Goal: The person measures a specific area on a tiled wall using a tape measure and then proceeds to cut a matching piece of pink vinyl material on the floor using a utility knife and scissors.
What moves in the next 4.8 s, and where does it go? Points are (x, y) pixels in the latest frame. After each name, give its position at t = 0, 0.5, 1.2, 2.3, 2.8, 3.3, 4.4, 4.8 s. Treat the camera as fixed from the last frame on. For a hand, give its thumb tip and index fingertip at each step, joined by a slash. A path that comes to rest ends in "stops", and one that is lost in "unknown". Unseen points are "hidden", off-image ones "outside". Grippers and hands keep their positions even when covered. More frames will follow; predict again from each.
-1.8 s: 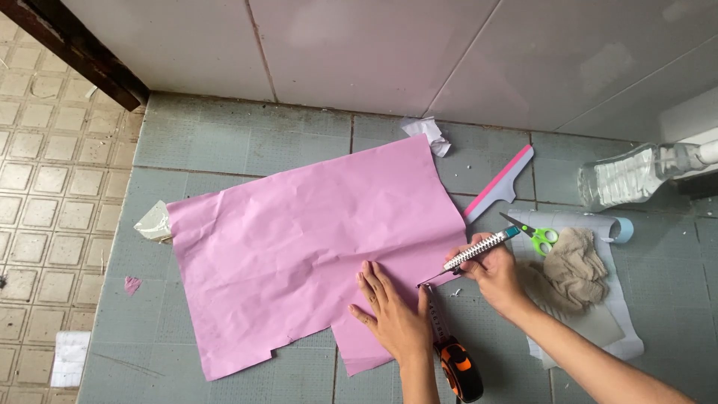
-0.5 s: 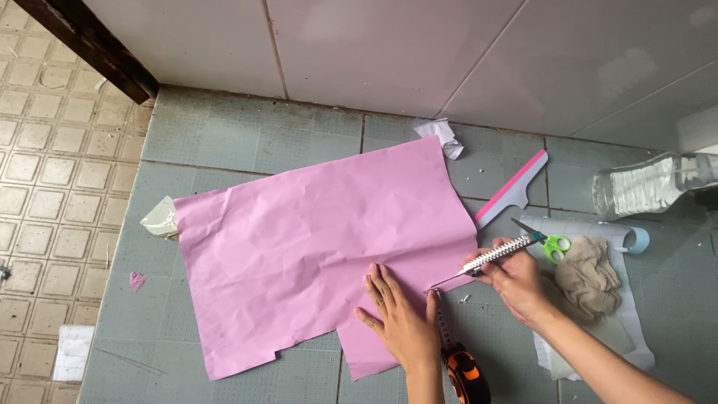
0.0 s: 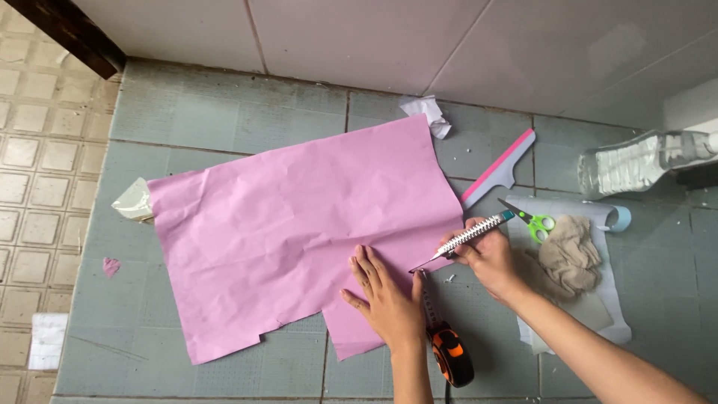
metal utility knife: (469, 235) (471, 234) (480, 236) (501, 223) (474, 279) (459, 319) (468, 314) (468, 310)
orange and black tape measure: (451, 355) (451, 355) (451, 355) (451, 355) (451, 355) (464, 354) (458, 337) (458, 334)
left hand: (421, 274)/(364, 252) (422, 272)/(365, 251) (423, 272)/(366, 252) (422, 274)/(364, 250) (425, 295)/(373, 247) (383, 293)/(385, 273) (401, 323)/(395, 273) (411, 318)/(392, 270)
right hand: (455, 249)/(465, 228) (458, 247)/(467, 229) (464, 248)/(474, 231) (493, 226)/(494, 216) (484, 298)/(470, 270) (450, 359)/(470, 342) (455, 351)/(467, 332) (456, 349)/(467, 331)

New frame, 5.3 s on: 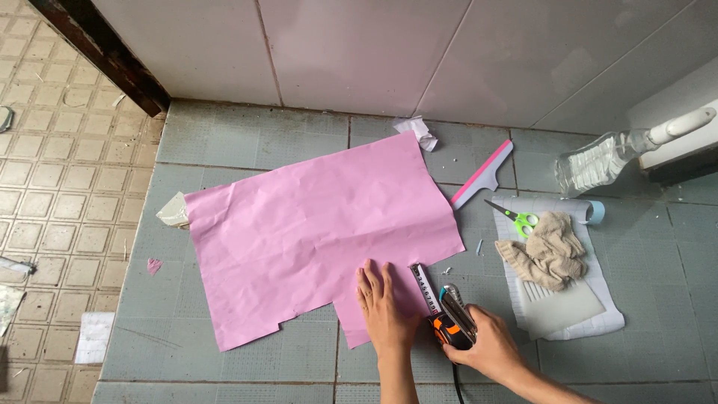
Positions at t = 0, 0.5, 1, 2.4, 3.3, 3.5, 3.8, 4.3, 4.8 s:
metal utility knife: (458, 311) (460, 306) (479, 268) (455, 267) (453, 268) (457, 270) (452, 270) (452, 275) (453, 276)
orange and black tape measure: (450, 331) (451, 329) (481, 276) (454, 264) (452, 267) (457, 268) (451, 270) (451, 274) (453, 276)
left hand: (406, 320)/(383, 265) (405, 316)/(384, 262) (383, 306)/(376, 258) (386, 275)/(389, 273) (391, 174)/(401, 154) (367, 233)/(362, 238) (354, 309)/(355, 295) (339, 318)/(359, 303) (375, 315)/(378, 287)
right hand: (448, 348)/(460, 330) (447, 348)/(460, 325) (501, 286)/(475, 260) (476, 277)/(448, 258) (467, 280)/(447, 258) (471, 280)/(452, 259) (470, 282)/(445, 258) (468, 288)/(444, 261) (472, 289)/(445, 264)

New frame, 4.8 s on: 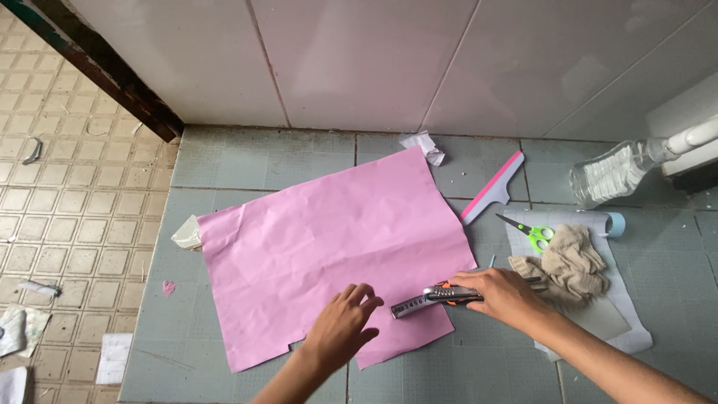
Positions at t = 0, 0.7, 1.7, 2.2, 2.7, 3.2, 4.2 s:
metal utility knife: (457, 294) (474, 289) (387, 332) (392, 326) (394, 329) stops
orange and black tape measure: (457, 294) (463, 290) (460, 252) stops
left hand: (377, 329)/(381, 301) (372, 334)/(395, 298) (395, 271)/(419, 234) (395, 281)/(407, 243) (389, 287)/(405, 252) (390, 289)/(403, 259) (390, 288)/(407, 254)
right hand: (475, 307)/(449, 281) (484, 307)/(477, 285) (380, 333)/(384, 327) (389, 324)/(393, 316) (389, 332)/(392, 316) stops

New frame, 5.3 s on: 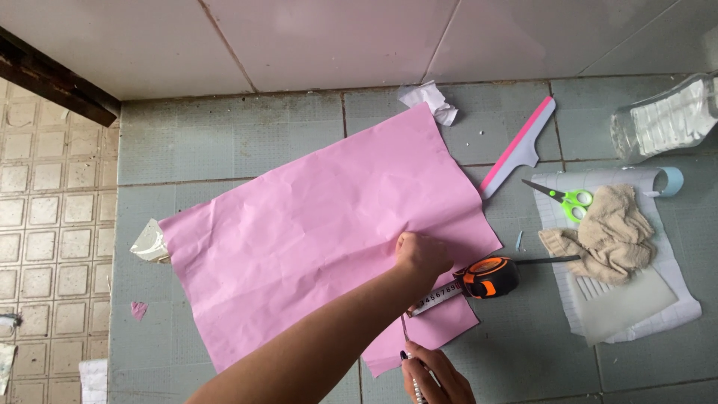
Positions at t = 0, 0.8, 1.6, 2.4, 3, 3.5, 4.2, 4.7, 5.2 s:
metal utility knife: (412, 376) (414, 369) (431, 381) (441, 382) (438, 384) (419, 387) (428, 383) (433, 387) (495, 393)
left hand: (408, 306)/(424, 270) (404, 304)/(417, 271) (410, 278)/(422, 270) (410, 292)/(426, 265) (403, 306)/(425, 261) (402, 303)/(426, 261) (412, 268)/(423, 261) (411, 264)/(426, 256) (409, 301)/(425, 254)
right hand: (408, 373)/(409, 365) (409, 367)/(409, 359) (412, 368)/(415, 360) (419, 365)/(418, 353) (420, 371)/(419, 358) (404, 377)/(401, 357) (412, 368)/(411, 353) (416, 368)/(416, 358) (473, 377)/(479, 376)

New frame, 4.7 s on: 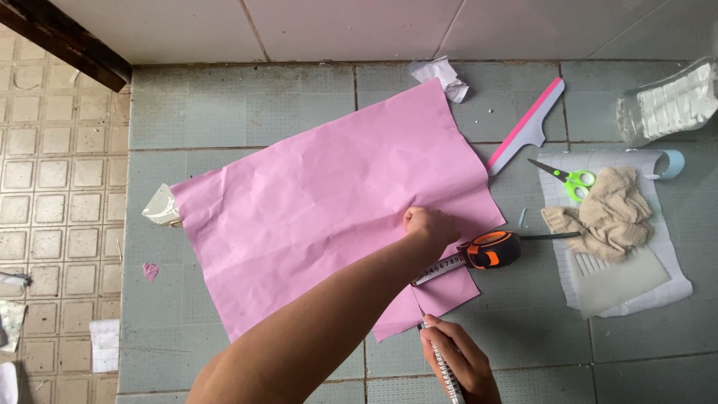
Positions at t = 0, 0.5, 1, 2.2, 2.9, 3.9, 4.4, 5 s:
metal utility knife: (441, 361) outside hidden hidden hidden hidden hidden outside
left hand: (419, 243)/(434, 235) (418, 279)/(433, 233) (597, 166)/(644, 95) (334, 317)/(330, 303) (427, 324)/(462, 302) (463, 312)/(446, 270) (465, 332)/(453, 290) (343, 346)/(303, 348)
right hand: (424, 344)/(424, 333) (482, 353)/(488, 351) (492, 278)/(525, 256) (483, 368)/(487, 347) outside/(463, 322) (473, 334)/(443, 323) (489, 276)/(478, 267) (533, 305)/(533, 309)

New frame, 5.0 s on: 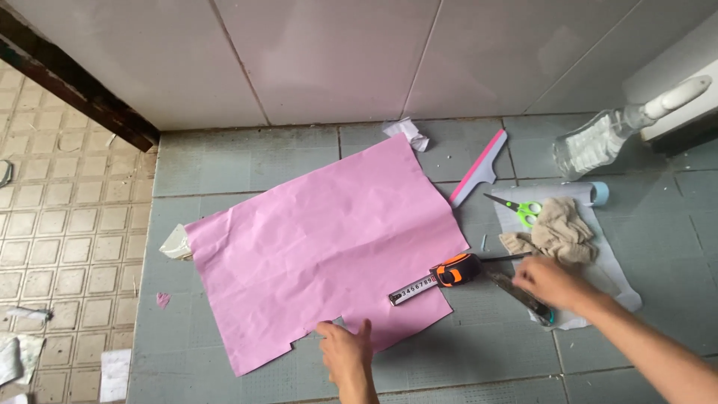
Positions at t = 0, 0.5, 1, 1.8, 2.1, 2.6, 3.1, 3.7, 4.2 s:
pink vinyl sheet: (325, 249) (321, 251) (319, 258) (327, 264) (324, 269) (299, 212) (318, 170) (306, 226) (332, 228)
orange and black tape measure: (455, 270) (455, 270) (455, 270) (485, 263) (508, 240) (511, 243) (496, 207) stops
green-handled scissors: (521, 209) (501, 209) (532, 188) (506, 267) (519, 237) (518, 236) (556, 233) (611, 235) (633, 235)
white plastic scraper card: (567, 305) (567, 305) (567, 305) (567, 305) (567, 305) (567, 305) (567, 305) (550, 276) (576, 262)
left hand: (365, 322)/(331, 329) (369, 338)/(359, 351) (367, 343)/(363, 357) (377, 346)/(374, 344) (367, 351)/(347, 331) (340, 214)/(326, 191) (301, 206)/(285, 178) (351, 305)/(339, 294) (372, 315)/(359, 303)
right hand: (519, 277)/(521, 282) (516, 219)/(514, 198) (526, 209)/(526, 207) (488, 276)/(489, 269) (509, 245)/(514, 227) (510, 241)/(517, 231) (536, 246)/(542, 242) (560, 260)/(573, 257) (612, 272)/(627, 262)

